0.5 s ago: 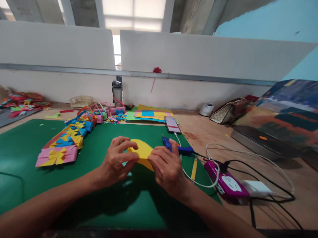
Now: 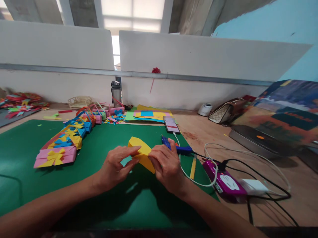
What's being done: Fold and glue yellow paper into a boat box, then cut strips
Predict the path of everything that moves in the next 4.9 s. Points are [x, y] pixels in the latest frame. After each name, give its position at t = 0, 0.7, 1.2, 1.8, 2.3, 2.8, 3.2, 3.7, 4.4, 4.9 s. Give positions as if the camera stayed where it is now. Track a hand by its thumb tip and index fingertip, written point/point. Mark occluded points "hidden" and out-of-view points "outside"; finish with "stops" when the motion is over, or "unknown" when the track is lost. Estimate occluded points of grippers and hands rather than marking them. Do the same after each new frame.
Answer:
folded yellow paper: [142, 153] [135, 148] [132, 147] [134, 149] [133, 149] [134, 149] [132, 147] stops
blue hot glue gun: [172, 147] [170, 148] [184, 140] [188, 125] [157, 105] [176, 108] [169, 140] [167, 157] [165, 160] [165, 161]
left hand: [138, 158]/[142, 148] [132, 151]/[136, 146] [131, 151]/[135, 143] [132, 155]/[137, 147] [132, 153]/[136, 146] [130, 154]/[135, 146] [130, 149]/[134, 142] [130, 154]/[137, 143] [129, 156]/[138, 145] [130, 155]/[137, 145]
right hand: [152, 154]/[148, 158] [182, 150]/[176, 148] [178, 147]/[178, 144] [182, 135]/[179, 129] [148, 120]/[146, 115] [167, 116]/[169, 112] [163, 149]/[161, 147] [165, 168]/[171, 173] [164, 174]/[175, 178] [164, 175]/[168, 178]

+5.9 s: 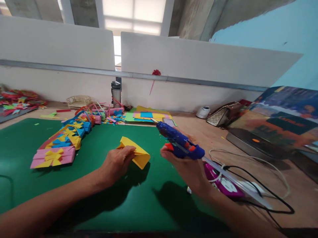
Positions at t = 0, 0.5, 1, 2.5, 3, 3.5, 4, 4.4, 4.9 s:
folded yellow paper: [135, 152] [130, 153] [129, 155] [139, 156] [138, 157] [138, 159] [139, 161] stops
blue hot glue gun: [180, 142] [146, 160] [146, 164] [155, 152] [152, 152] [154, 152] [150, 154] [152, 153] [162, 147]
left hand: [134, 153]/[136, 151] [127, 150]/[130, 148] [127, 146]/[128, 147] [137, 158]/[138, 159] [138, 156]/[140, 159] [138, 158]/[136, 163] [140, 158]/[138, 162] [140, 158]/[136, 163] [136, 153]/[137, 152]
right hand: [161, 147]/[163, 144] [151, 158]/[149, 142] [156, 155]/[146, 150] [145, 157]/[148, 137] [144, 158]/[147, 138] [145, 158]/[148, 138] [142, 159]/[147, 138] [143, 159]/[147, 140] [148, 150]/[154, 133]

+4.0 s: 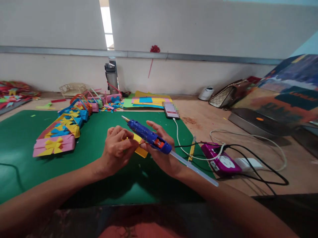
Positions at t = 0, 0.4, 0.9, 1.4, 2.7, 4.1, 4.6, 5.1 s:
folded yellow paper: [138, 144] [138, 143] [140, 144] [138, 149] [138, 132] [129, 126] [136, 129] [137, 133]
blue hot glue gun: [150, 137] [151, 135] [160, 126] [149, 136] [146, 156] [153, 130] [157, 121] [157, 121]
left hand: [139, 142]/[137, 145] [139, 141]/[135, 146] [134, 136]/[136, 136] [137, 143]/[139, 147] [137, 133]/[133, 139] [126, 129]/[128, 131] [131, 136]/[134, 137] [139, 144]/[136, 145]
right hand: [141, 142]/[145, 121] [142, 142]/[146, 123] [147, 133]/[153, 116] [142, 143]/[145, 123] [144, 144]/[139, 134] [166, 135]/[157, 129] [149, 129]/[144, 121] [145, 139]/[143, 143]

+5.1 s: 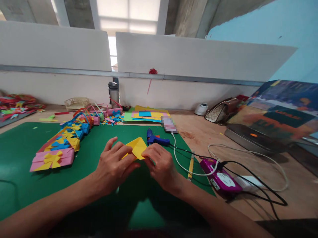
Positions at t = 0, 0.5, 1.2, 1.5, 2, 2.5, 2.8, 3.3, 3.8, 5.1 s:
folded yellow paper: [136, 149] [135, 159] [138, 161] [135, 166] [133, 168] [138, 164] [139, 164] [134, 161] [135, 161] [145, 158]
left hand: [137, 159]/[134, 161] [133, 157]/[140, 155] [133, 161]/[135, 168] [144, 158]/[132, 174] [144, 158]/[136, 165] [144, 160]/[137, 169] [146, 163]/[140, 168] [143, 154]/[135, 154] [142, 154]/[135, 150] [140, 163]/[144, 166]
right hand: [144, 154]/[142, 159] [141, 157]/[142, 152] [149, 143]/[148, 133] [147, 145]/[146, 133] [148, 146]/[146, 134] [143, 145]/[140, 137] [145, 142]/[142, 137] [147, 156]/[143, 154] [147, 158]/[143, 157] [150, 153]/[147, 144]

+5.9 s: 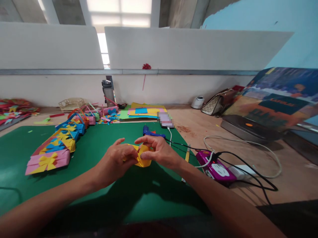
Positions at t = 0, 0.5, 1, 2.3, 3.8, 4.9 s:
folded yellow paper: [140, 155] [140, 154] [136, 148] [134, 151] [136, 153] [134, 155]
left hand: [136, 157]/[137, 162] [138, 155]/[135, 160] [133, 148]/[130, 150] [135, 148]/[139, 149] [137, 148]/[140, 153] [133, 149]/[134, 155]
right hand: [140, 156]/[135, 143] [138, 158]/[134, 142] [147, 138]/[146, 134] [143, 149]/[142, 153] [143, 151]/[140, 155] [143, 151]/[141, 156]

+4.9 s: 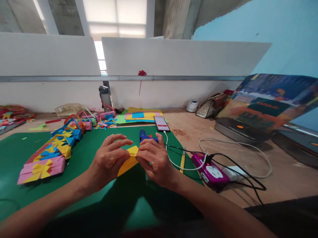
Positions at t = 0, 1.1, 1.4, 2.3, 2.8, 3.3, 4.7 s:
folded yellow paper: [129, 159] [120, 159] [123, 159] [131, 166] [126, 157] stops
blue hot glue gun: [146, 138] [148, 126] [158, 139] [171, 164] [171, 169] [168, 170] [167, 170]
left hand: [128, 153]/[129, 159] [119, 149]/[123, 151] [123, 152]/[127, 149] [129, 161]/[130, 162] [128, 165]/[131, 171] [127, 165]/[129, 172] [127, 162]/[127, 170]
right hand: [138, 155]/[137, 160] [148, 135]/[147, 130] [157, 152]/[160, 161] [174, 182]/[167, 176] [174, 186]/[169, 181] [173, 187]/[169, 185] [171, 185]/[172, 186]

